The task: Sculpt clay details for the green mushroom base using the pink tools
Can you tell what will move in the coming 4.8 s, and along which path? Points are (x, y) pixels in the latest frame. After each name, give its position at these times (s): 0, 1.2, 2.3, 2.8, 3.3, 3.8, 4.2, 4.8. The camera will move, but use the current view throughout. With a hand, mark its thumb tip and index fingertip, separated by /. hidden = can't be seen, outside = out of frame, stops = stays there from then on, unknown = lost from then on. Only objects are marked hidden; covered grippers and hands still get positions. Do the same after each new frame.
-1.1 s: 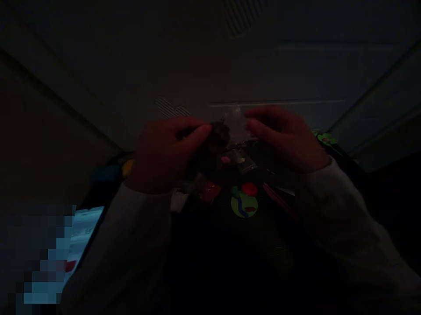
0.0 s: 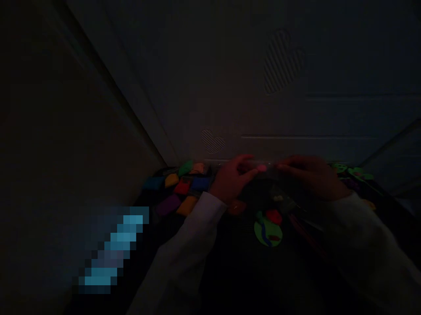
clear bag of pink clay: (265, 168) (268, 173) (267, 170) (270, 170) (268, 172) (264, 172) (268, 159) (269, 165)
left hand: (260, 170)/(255, 160) (270, 165)/(272, 167) (265, 168)/(266, 174) (269, 173)/(268, 180) (266, 176)/(259, 183) (261, 178)/(254, 188) (254, 162)/(250, 152) (264, 169)/(265, 171)
right hand: (278, 167)/(277, 170) (277, 177)/(273, 172) (272, 175)/(268, 172) (273, 172)/(272, 171) (271, 173)/(272, 167) (274, 173)/(265, 175) (282, 161)/(272, 152) (273, 175)/(265, 169)

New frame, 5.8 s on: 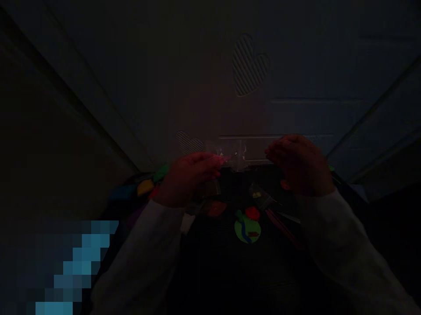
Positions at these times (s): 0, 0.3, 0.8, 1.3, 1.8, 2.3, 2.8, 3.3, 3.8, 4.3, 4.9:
clear bag of pink clay: (226, 156) (227, 158) (228, 158) (229, 157) (235, 161) (238, 163) (243, 165) (243, 167) (241, 169) (229, 162) (226, 158)
tiny piece of pink clay: hidden (269, 149) hidden hidden hidden hidden hidden hidden hidden (257, 156) (261, 153)
left hand: (221, 160)/(222, 161) (221, 162)/(222, 163) (222, 162)/(223, 162) (224, 162)/(223, 163) (228, 164)/(229, 164) (233, 167)/(232, 167) (243, 170)/(243, 172) (243, 169)/(242, 170) (239, 171)/(238, 172) (224, 165)/(224, 165) (222, 162)/(221, 162)
right hand: (281, 144)/(280, 146) (273, 146)/(268, 152) (269, 150)/(260, 150) (267, 155)/(263, 152) (259, 163)/(255, 158) (257, 168)/(254, 167) (253, 168)/(244, 164) (247, 172)/(242, 172) (249, 172)/(246, 177) (259, 158)/(258, 157) (264, 156)/(263, 152)

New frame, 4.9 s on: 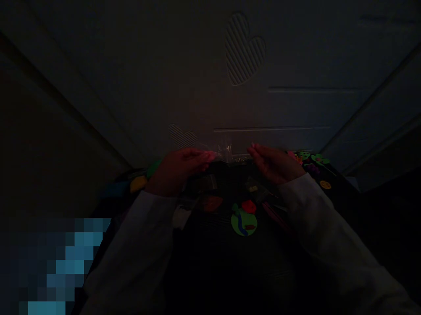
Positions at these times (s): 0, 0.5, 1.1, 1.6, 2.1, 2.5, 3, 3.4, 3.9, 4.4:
right hand: (256, 148)/(255, 145) (260, 146)/(263, 150) (264, 149)/(261, 147) (257, 154)/(252, 143) (258, 147)/(256, 145) (260, 142)/(259, 147) (264, 139)/(265, 151) (258, 146)/(257, 146) (264, 143)/(266, 142) (274, 133)/(271, 140)

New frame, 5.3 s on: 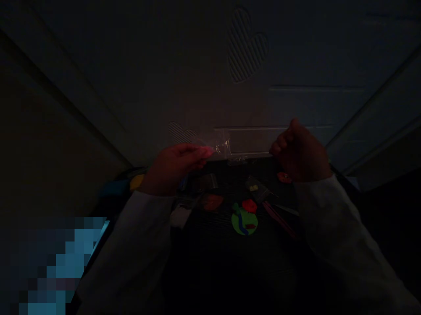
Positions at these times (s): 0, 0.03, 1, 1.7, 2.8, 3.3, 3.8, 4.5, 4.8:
clear bag of pink clay: (214, 145) (214, 145) (218, 149) (217, 148) (218, 148) (218, 148) (218, 149) (220, 151) (221, 157)
left hand: (209, 150)/(208, 150) (209, 150)/(209, 150) (212, 153)/(214, 154) (211, 153)/(212, 153) (211, 153)/(212, 153) (211, 153)/(212, 153) (211, 153)/(212, 153) (215, 155)/(214, 156) (219, 159)/(213, 161)
right hand: (294, 121)/(291, 138) (292, 122)/(291, 137) (276, 134)/(270, 129) (287, 124)/(283, 136) (276, 134)/(271, 127) (280, 130)/(281, 137) (280, 131)/(282, 135) (279, 131)/(273, 125) (281, 128)/(276, 128)

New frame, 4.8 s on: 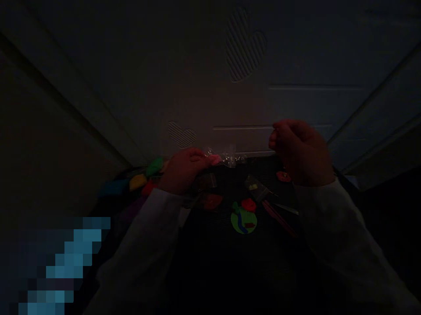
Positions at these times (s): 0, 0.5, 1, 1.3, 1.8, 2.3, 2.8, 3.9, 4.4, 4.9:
clear bag of pink clay: (220, 157) (231, 180) stops
tiny piece of pink clay: hidden (259, 167) (238, 229) (237, 233) (236, 224) (233, 233) hidden (222, 257) (224, 264) hidden
left hand: (218, 159)/(212, 161) (224, 169)/(224, 170) (235, 221)/(234, 236) (238, 228)/(238, 239) (236, 227)/(236, 223) (232, 239)/(236, 236) (227, 294)/(228, 263) (220, 262)/(216, 244) (219, 259)/(215, 247) (215, 257)/(212, 248)
right hand: (282, 127)/(277, 128) (269, 173)/(264, 156) (243, 239)/(240, 231) (244, 238)/(239, 231) (246, 233)/(241, 220) (254, 224)/(248, 215) (258, 213)/(252, 207) (282, 300)/(271, 285) (240, 280)/(228, 256) (234, 297)/(223, 264)

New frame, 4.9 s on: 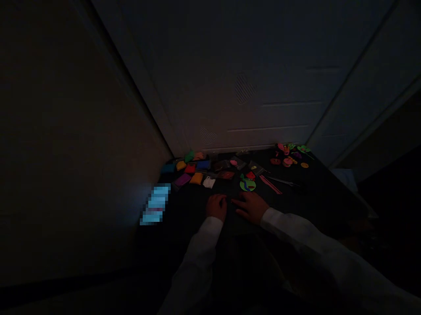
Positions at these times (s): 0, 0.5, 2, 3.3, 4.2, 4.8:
left hand: (227, 198)/(226, 196) (214, 177)/(215, 177) (205, 168)/(206, 166) stops
right hand: (238, 212)/(232, 200) (234, 200)/(234, 198) (237, 210)/(228, 200) (236, 203)/(231, 196) (238, 203)/(232, 193) (234, 199)/(234, 198)

